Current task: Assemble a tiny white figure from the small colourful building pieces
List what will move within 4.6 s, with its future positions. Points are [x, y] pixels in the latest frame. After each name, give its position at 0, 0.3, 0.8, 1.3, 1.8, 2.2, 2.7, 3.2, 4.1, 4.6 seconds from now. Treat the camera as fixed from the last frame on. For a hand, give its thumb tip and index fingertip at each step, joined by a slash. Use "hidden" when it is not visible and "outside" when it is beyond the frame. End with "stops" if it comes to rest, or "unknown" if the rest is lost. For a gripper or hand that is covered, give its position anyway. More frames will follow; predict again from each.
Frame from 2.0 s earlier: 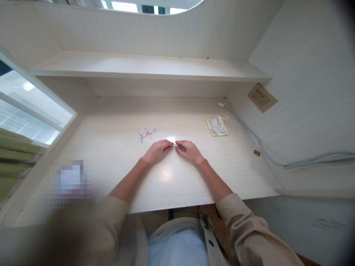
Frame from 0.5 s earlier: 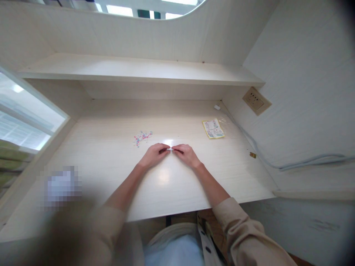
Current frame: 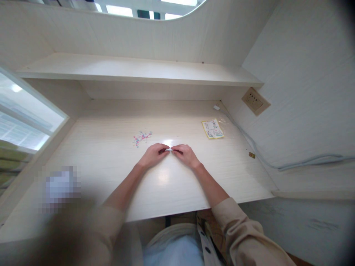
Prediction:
left hand: [168, 152]/[169, 150] [168, 152]/[169, 149] [168, 152]/[170, 150] [168, 152]/[170, 147] [169, 152]/[170, 144] [171, 149]/[168, 141] [171, 151]/[170, 146] [172, 153]/[171, 149] [172, 152]/[170, 148] [173, 148]/[171, 145]
right hand: [173, 152]/[170, 150] [173, 152]/[170, 150] [173, 152]/[170, 150] [172, 152]/[170, 150] [171, 152]/[169, 151] [172, 153]/[171, 152] [171, 156]/[171, 155] [173, 158]/[170, 152] [176, 156]/[174, 150] [178, 153]/[177, 145]

